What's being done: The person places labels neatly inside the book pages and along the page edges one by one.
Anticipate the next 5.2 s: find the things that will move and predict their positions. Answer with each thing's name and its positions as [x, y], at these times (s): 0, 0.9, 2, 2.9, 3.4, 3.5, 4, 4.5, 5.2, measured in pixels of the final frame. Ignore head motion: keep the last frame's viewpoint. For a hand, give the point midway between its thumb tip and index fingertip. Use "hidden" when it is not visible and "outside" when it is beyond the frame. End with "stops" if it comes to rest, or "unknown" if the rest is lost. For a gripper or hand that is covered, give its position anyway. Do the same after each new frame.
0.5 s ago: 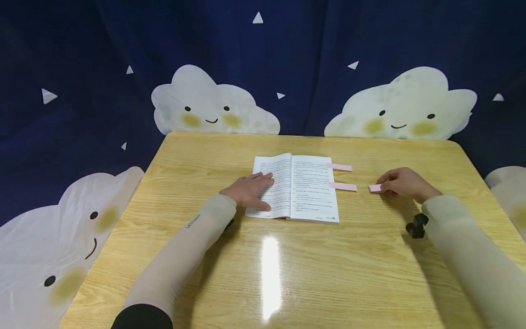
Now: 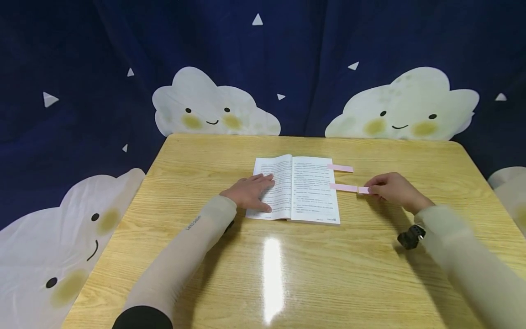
pink sticky label: [366, 190] [338, 207] [336, 209] [336, 209] [336, 210] [336, 209] [337, 210] [336, 211] [343, 211]
right hand: [367, 188] [342, 208] [341, 211] [340, 210] [340, 211] [340, 211] [341, 212] [342, 213] [343, 203]

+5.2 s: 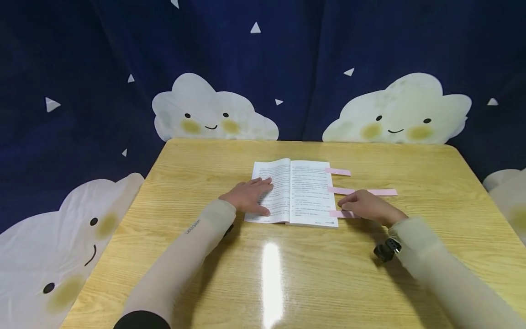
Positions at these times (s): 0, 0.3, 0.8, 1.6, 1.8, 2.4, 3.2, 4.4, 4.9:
pink sticky label: [341, 214] [341, 214] [341, 213] [337, 190] [335, 190] [299, 179] [259, 187] hidden hidden
right hand: [341, 205] [338, 205] [338, 203] [333, 182] [330, 177] [309, 180] [284, 184] [312, 202] [313, 206]

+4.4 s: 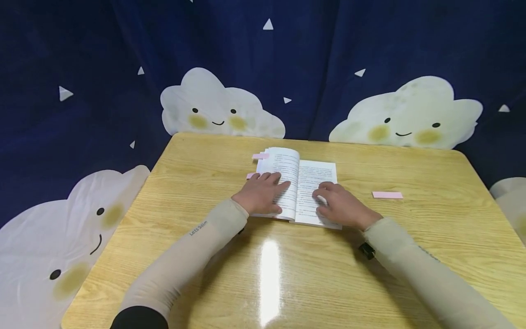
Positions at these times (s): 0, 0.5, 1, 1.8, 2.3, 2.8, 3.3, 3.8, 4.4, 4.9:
right hand: [318, 202] [319, 206] [320, 204] [366, 188] [378, 190] [385, 187] [386, 192] [386, 196] stops

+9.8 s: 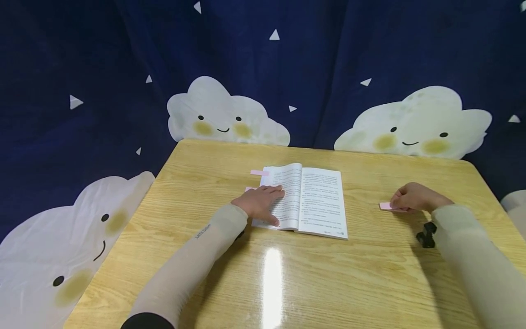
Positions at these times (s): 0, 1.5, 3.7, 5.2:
pink sticky label: [389, 206] [390, 204] hidden [358, 184]

